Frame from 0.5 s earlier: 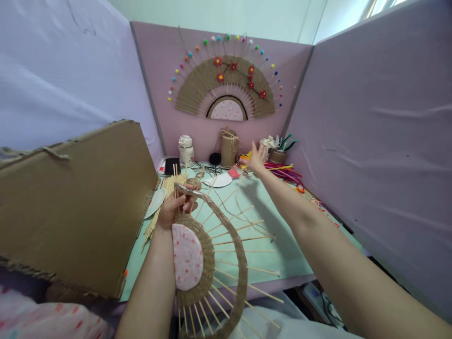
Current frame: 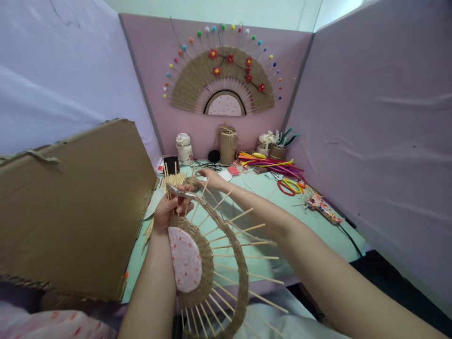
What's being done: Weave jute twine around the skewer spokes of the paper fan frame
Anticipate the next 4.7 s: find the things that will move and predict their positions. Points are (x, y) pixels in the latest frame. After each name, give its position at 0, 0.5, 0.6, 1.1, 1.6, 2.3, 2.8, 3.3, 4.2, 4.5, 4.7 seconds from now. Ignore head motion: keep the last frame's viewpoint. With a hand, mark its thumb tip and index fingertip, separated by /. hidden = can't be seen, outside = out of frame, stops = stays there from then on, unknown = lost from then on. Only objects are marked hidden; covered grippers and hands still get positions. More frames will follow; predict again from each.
woven fan frame with skewer spokes: (208, 261) (207, 259) (209, 259) (214, 260) (215, 258) (216, 257) (217, 256) (218, 257) (218, 257) (217, 257) (215, 254)
ball of jute twine: (192, 183) (210, 172) (225, 172) (249, 170) (254, 166) stops
left hand: (178, 200)/(181, 190) (181, 200)/(185, 190) (183, 199)/(186, 189) (192, 197)/(196, 187) (197, 195)/(201, 187) (200, 195)/(206, 187) (204, 195)/(210, 189) (204, 195)/(209, 188) stops
right hand: (199, 182)/(198, 175) (219, 166)/(214, 176) (229, 166)/(224, 175) (253, 135)/(250, 138) (316, 13)/(293, 30) (243, 179)/(236, 186) (243, 182)/(244, 184) unknown

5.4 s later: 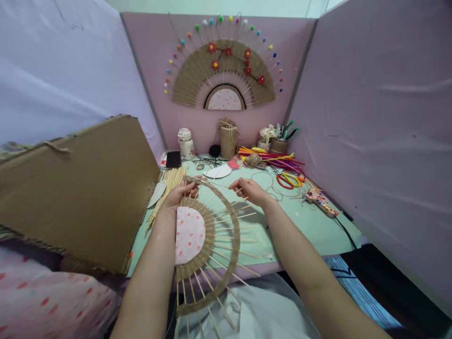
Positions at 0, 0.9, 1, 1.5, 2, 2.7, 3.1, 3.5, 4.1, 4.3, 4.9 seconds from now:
woven fan frame with skewer spokes: (208, 236) (205, 230) (204, 231) (206, 229) (207, 229) (207, 226) (214, 217) (214, 212) (213, 212) (212, 212) (212, 208)
left hand: (195, 183)/(200, 176) (189, 183)/(192, 176) (188, 183)/(192, 176) (190, 184)/(192, 178) (188, 181)/(190, 175) (189, 181)/(190, 177) (199, 190)/(199, 189) (198, 185)/(196, 180) (198, 184)/(195, 184) (198, 184)/(194, 185) (194, 182)/(189, 184)
right hand: (237, 178)/(230, 188) (238, 174)/(233, 182) (238, 174)/(233, 182) (237, 176)/(232, 182) (239, 174)/(233, 182) (227, 191)/(227, 197) (235, 182)/(235, 188) (238, 176)/(236, 183) (237, 183)/(237, 187) (236, 184)/(237, 188) (239, 177)/(238, 182)

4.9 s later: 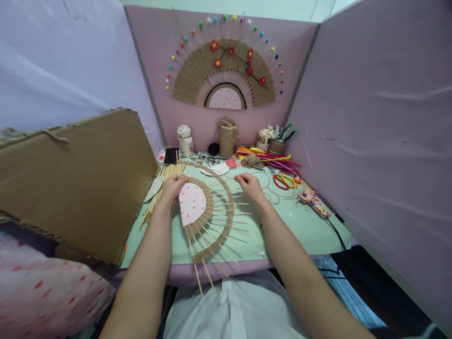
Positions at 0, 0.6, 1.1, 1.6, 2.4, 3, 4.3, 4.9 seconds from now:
woven fan frame with skewer spokes: (208, 204) (208, 204) (208, 202) (212, 205) (209, 194) (207, 194) (205, 189) (203, 188)
left hand: (191, 179)/(187, 180) (192, 177)/(188, 178) (190, 175)/(187, 175) (195, 181)/(195, 181) (196, 183)/(196, 178) (194, 183)/(194, 177) (191, 180)/(194, 174) (190, 178)/(190, 172)
right hand: (236, 176)/(235, 180) (247, 166)/(234, 180) (242, 170)/(231, 180) (238, 179)/(234, 182) (239, 177)/(238, 179) (239, 179)/(237, 180) (249, 166)/(232, 178) (241, 170)/(234, 177)

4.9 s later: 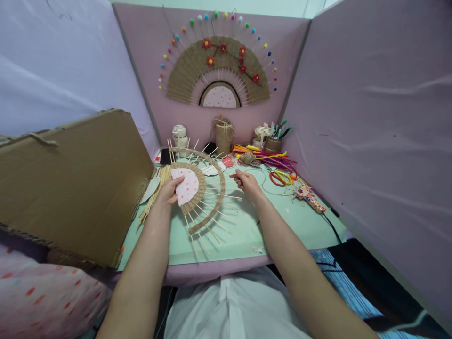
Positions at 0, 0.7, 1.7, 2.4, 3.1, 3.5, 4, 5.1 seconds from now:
woven fan frame with skewer spokes: (200, 187) (201, 185) (195, 181) (200, 180) (196, 179) (194, 178) (194, 179) (190, 177)
right hand: (236, 169)/(230, 176) (235, 172)/(232, 177) (238, 169)/(233, 175) (224, 185)/(225, 188) (228, 179)/(224, 176) (229, 179)/(224, 177) (232, 184)/(225, 179) (230, 178)/(228, 178)

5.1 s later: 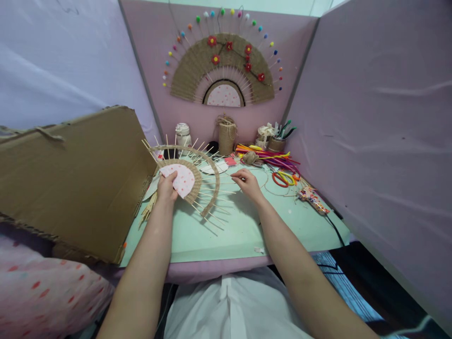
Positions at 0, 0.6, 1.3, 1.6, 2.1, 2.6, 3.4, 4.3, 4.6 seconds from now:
woven fan frame with skewer spokes: (193, 175) (200, 176) (208, 171) (200, 165) (196, 164) (190, 161) (188, 160) (193, 160) (192, 161)
left hand: (178, 172)/(173, 167) (185, 172)/(184, 167) (204, 182)/(206, 175) (199, 180)/(199, 172) (196, 178)/(196, 171) (192, 177)/(189, 168) (192, 175)/(189, 167) (196, 176)/(195, 167) (197, 175)/(194, 167)
right hand: (233, 177)/(231, 177) (226, 185)/(226, 186) (232, 178)/(230, 177) (232, 176)/(229, 175) (232, 177)/(228, 173) (230, 184)/(227, 176) (234, 177)/(230, 180) (227, 185)/(224, 189) (227, 186)/(225, 189)

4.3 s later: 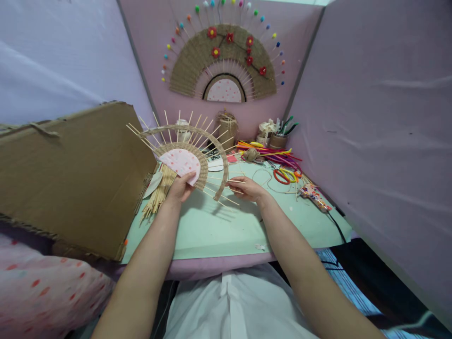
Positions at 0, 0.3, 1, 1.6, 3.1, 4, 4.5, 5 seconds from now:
woven fan frame with skewer spokes: (194, 157) (192, 158) (193, 158) (205, 151) (206, 157) (200, 157) (197, 156) (195, 154)
left hand: (196, 173)/(195, 164) (197, 172)/(194, 164) (199, 171)/(195, 165) (214, 165)/(209, 159) (213, 171)/(210, 165) (207, 169)/(204, 164) (207, 169)/(202, 164) (207, 168)/(200, 163)
right hand: (228, 182)/(225, 186) (228, 183)/(226, 186) (236, 181)/(233, 184) (251, 178)/(247, 178) (242, 187)/(239, 190) (241, 186)/(236, 187) (242, 186)/(243, 196) (242, 188)/(239, 191)

